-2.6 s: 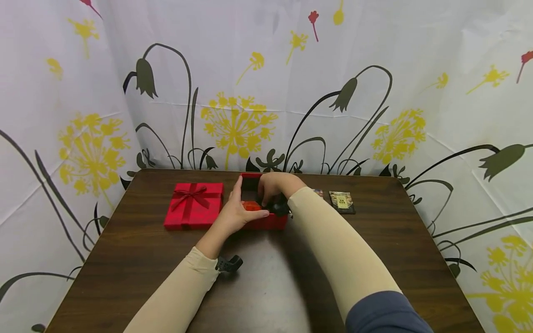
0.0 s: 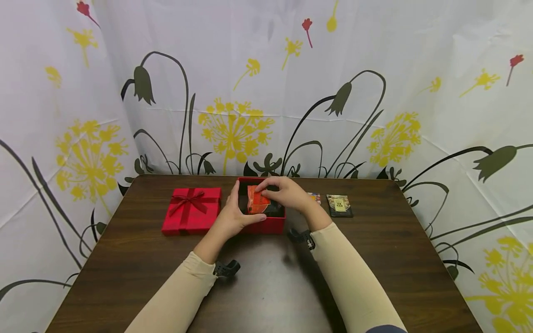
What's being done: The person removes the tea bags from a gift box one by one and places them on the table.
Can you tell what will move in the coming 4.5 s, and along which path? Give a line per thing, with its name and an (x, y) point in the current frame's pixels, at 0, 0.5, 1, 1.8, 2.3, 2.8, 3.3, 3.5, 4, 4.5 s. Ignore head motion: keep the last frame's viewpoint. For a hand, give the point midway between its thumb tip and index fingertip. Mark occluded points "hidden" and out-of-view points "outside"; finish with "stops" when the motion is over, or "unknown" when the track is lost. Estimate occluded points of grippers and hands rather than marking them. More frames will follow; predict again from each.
orange and black tea bag: (260, 202) (290, 217) (303, 198) (362, 191) (370, 192) (366, 206) stops
right hand: (250, 193) (279, 207) (297, 203) (358, 189) (363, 191) (361, 208) (355, 208) (357, 208) (359, 207) (362, 204)

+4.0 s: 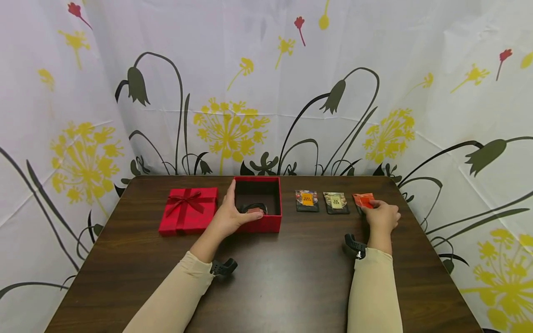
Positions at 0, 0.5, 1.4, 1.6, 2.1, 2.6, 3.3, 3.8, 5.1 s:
right hand: (355, 204) (358, 201) (340, 171) (320, 174) (271, 191) (248, 184) (240, 194) (240, 205) (240, 194)

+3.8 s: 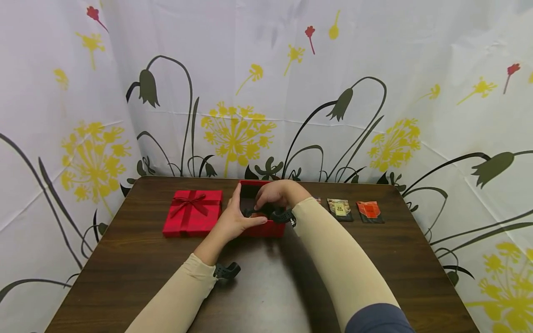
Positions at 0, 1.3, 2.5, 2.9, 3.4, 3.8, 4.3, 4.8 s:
pinkish-red and black tea bag: (255, 213) (254, 207) (256, 201) (257, 200) (259, 200) (269, 201) (299, 207) (313, 218)
right hand: (245, 208) (246, 197) (244, 192) (247, 190) (252, 192) (264, 194) (291, 201) (302, 214)

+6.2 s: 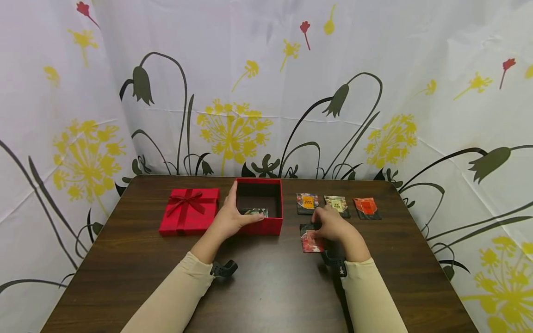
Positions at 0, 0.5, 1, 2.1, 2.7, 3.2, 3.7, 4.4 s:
right hand: (301, 229) (300, 229) (300, 229) (310, 207) (290, 206) (266, 193) (247, 187) (231, 189)

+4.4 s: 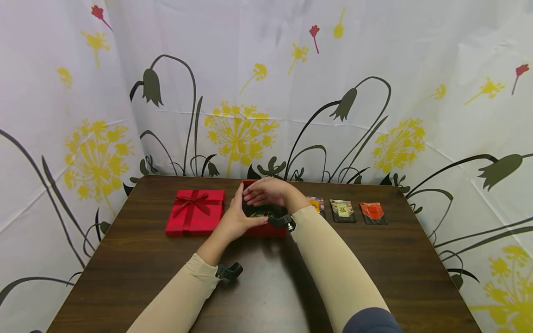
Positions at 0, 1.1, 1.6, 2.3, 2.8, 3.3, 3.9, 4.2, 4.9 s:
green and black tea bag: (261, 213) (258, 215) (258, 213) (257, 209) (258, 205) (264, 198) (266, 187) (270, 187) (273, 202)
right hand: (237, 191) (238, 205) (240, 208) (239, 201) (239, 197) (240, 190) (259, 175) (266, 176) (265, 197)

